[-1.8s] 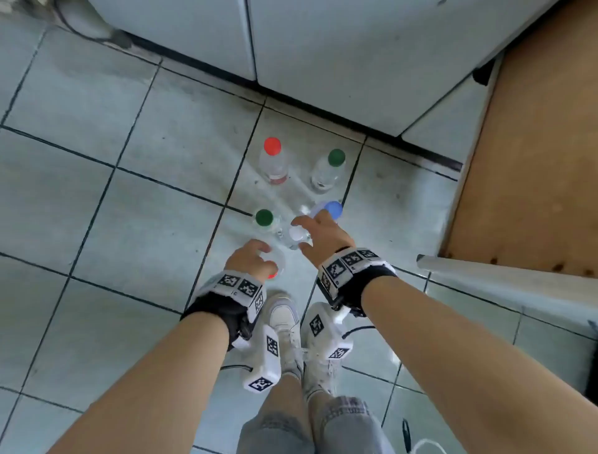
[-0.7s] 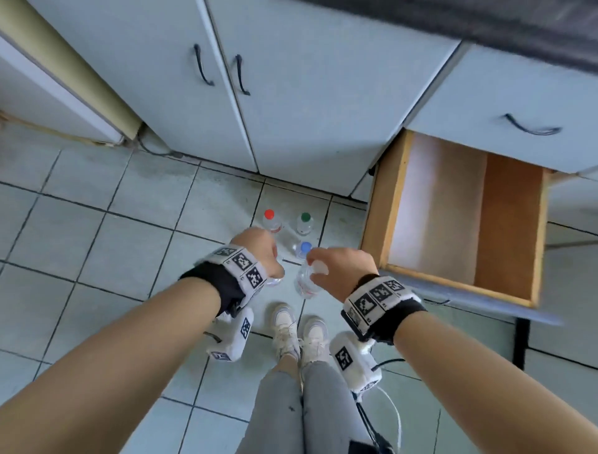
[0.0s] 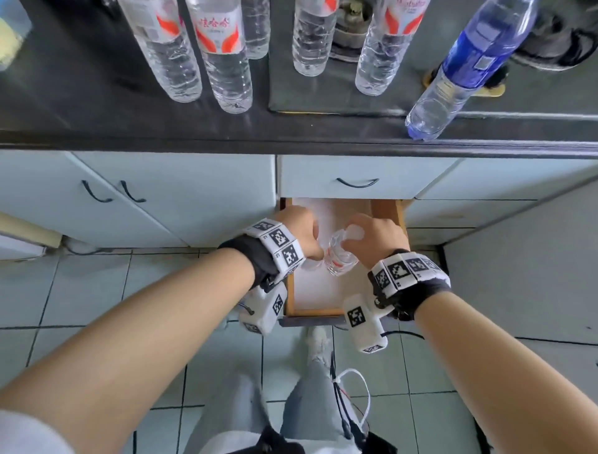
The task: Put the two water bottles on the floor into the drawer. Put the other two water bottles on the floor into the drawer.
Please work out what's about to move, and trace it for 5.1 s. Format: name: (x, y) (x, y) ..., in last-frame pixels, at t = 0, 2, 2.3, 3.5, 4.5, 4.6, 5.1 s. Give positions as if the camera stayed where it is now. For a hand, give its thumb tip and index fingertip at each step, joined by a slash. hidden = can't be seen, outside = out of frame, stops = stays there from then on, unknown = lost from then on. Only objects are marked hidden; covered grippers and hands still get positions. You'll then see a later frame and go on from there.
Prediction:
red-capped water bottle: (310, 263) (306, 263) (309, 248) stops
white-capped water bottle: (342, 253) (325, 264) (327, 258) stops
green-capped water bottle: (220, 324) (220, 324) (218, 325) (207, 329) (339, 250) (350, 258) (350, 275)
pale blue-capped water bottle: (244, 305) (244, 305) (244, 305) (236, 315) (367, 250) (375, 260) (365, 262)
left hand: (315, 253)/(313, 248) (320, 247)/(323, 247) (226, 256)/(234, 250) (207, 323)/(203, 324) (350, 232)/(344, 231) (361, 243)/(355, 245) (358, 249)/(352, 246)
right hand: (345, 242)/(343, 228) (319, 256)/(317, 250) (250, 251)/(245, 244) (227, 317)/(227, 314) (370, 245)/(366, 237) (377, 255)/(374, 246) (363, 245)/(366, 248)

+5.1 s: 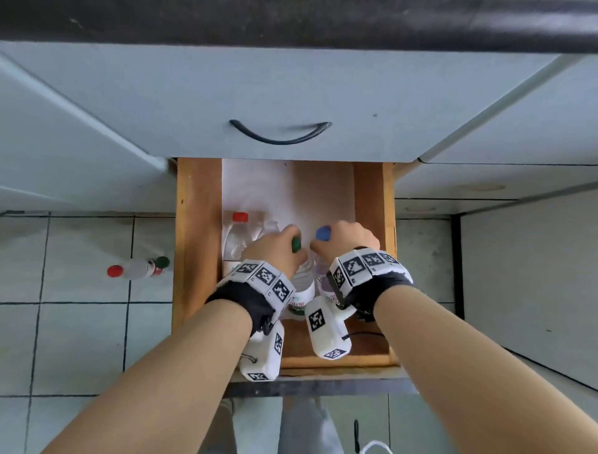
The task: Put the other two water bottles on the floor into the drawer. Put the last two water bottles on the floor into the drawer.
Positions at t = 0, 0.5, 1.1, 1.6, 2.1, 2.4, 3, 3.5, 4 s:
green-capped water bottle: (301, 279) (300, 263) (287, 267) stops
pale blue-capped water bottle: (324, 262) (343, 245) (336, 242) stops
red-capped water bottle: (134, 270) (134, 270) (134, 270) (134, 270) (130, 279) (71, 309) outside (175, 300) (233, 279)
green-capped water bottle: (159, 264) (159, 264) (159, 264) (159, 264) (144, 273) (84, 302) outside (234, 345) (271, 262)
left hand: (303, 250)/(299, 242) (286, 253)/(297, 239) outside/(19, 264) (89, 282)/(96, 266) (121, 286)/(118, 281) (51, 307)/(52, 302) outside (175, 256)/(171, 246) (241, 233)/(233, 231)
right hand: (315, 243)/(322, 246) (313, 261)/(312, 234) (75, 273)/(78, 271) (137, 277)/(144, 255) (159, 278)/(160, 270) (104, 301)/(115, 285) outside (304, 268)/(305, 263) (299, 241)/(308, 234)

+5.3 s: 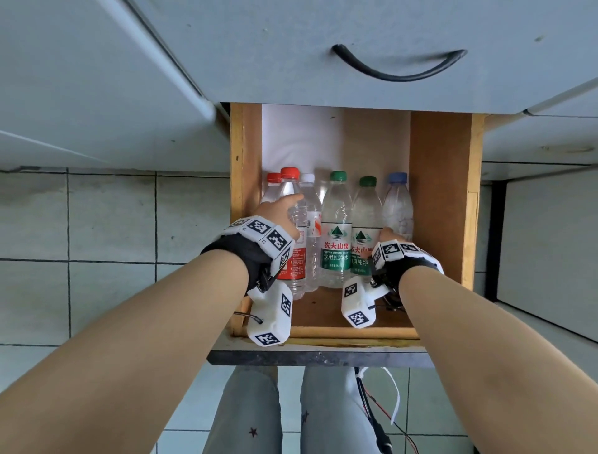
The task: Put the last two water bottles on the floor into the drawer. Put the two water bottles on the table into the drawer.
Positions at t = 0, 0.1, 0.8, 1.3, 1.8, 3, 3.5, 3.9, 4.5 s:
green-capped water bottle: (365, 232) (377, 183) stops
blue-labelled water bottle: outside outside outside hidden outside (362, 223) (360, 242) stops
left hand: (294, 233)/(302, 194) (301, 229)/(302, 210) unknown
right hand: (367, 256)/(377, 245) (358, 255)/(360, 254) (418, 56)/(445, 14) unknown

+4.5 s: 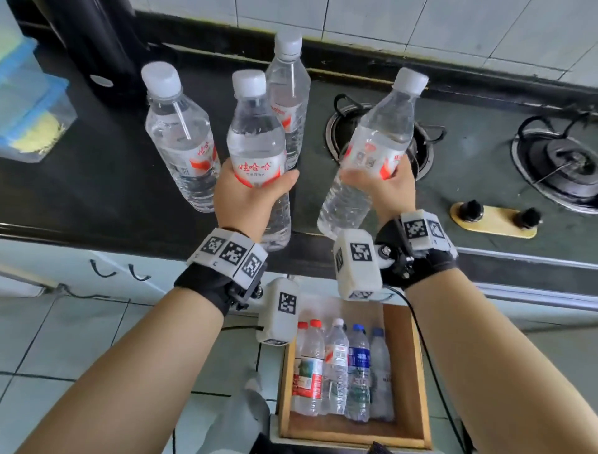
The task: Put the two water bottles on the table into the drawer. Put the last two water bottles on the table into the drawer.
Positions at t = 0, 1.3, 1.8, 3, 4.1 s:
white-capped bottle with red-white label: (258, 161) (320, 362) (326, 364) (321, 356) (321, 356)
white-capped bottle with red-white label: (372, 157) (383, 366) (380, 364) (380, 364) hidden
white-capped bottle with red-white label: (183, 140) hidden hidden (191, 136) (356, 360)
white-capped bottle with red-white label: (287, 98) hidden hidden (287, 106) (391, 367)
left hand: (298, 171)/(270, 151) (345, 363)/(314, 358) (335, 364)/(325, 359) (223, 156)/(173, 117) (378, 375)/(358, 346)
right hand: (340, 176)/(361, 157) (376, 378)/(394, 366) (368, 368)/(370, 365) (258, 120)/(284, 108) (378, 367)/(387, 356)

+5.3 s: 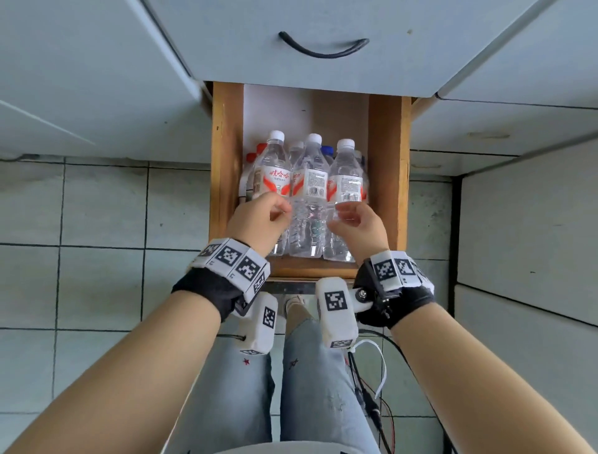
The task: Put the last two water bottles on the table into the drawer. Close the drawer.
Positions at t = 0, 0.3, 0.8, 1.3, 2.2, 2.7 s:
wooden drawer: (308, 185) (308, 185) (308, 185) (308, 186) (310, 188) (312, 144)
left hand: (289, 210)/(290, 209) (266, 265)/(259, 257) (247, 288)/(252, 273) (255, 291)/(252, 277) (252, 289)/(253, 293) (251, 215)/(255, 225)
right hand: (328, 222)/(334, 207) (311, 279)/(318, 266) (325, 294)/(334, 274) (323, 291)/(339, 285) (339, 288)/(334, 299) (339, 218)/(336, 227)

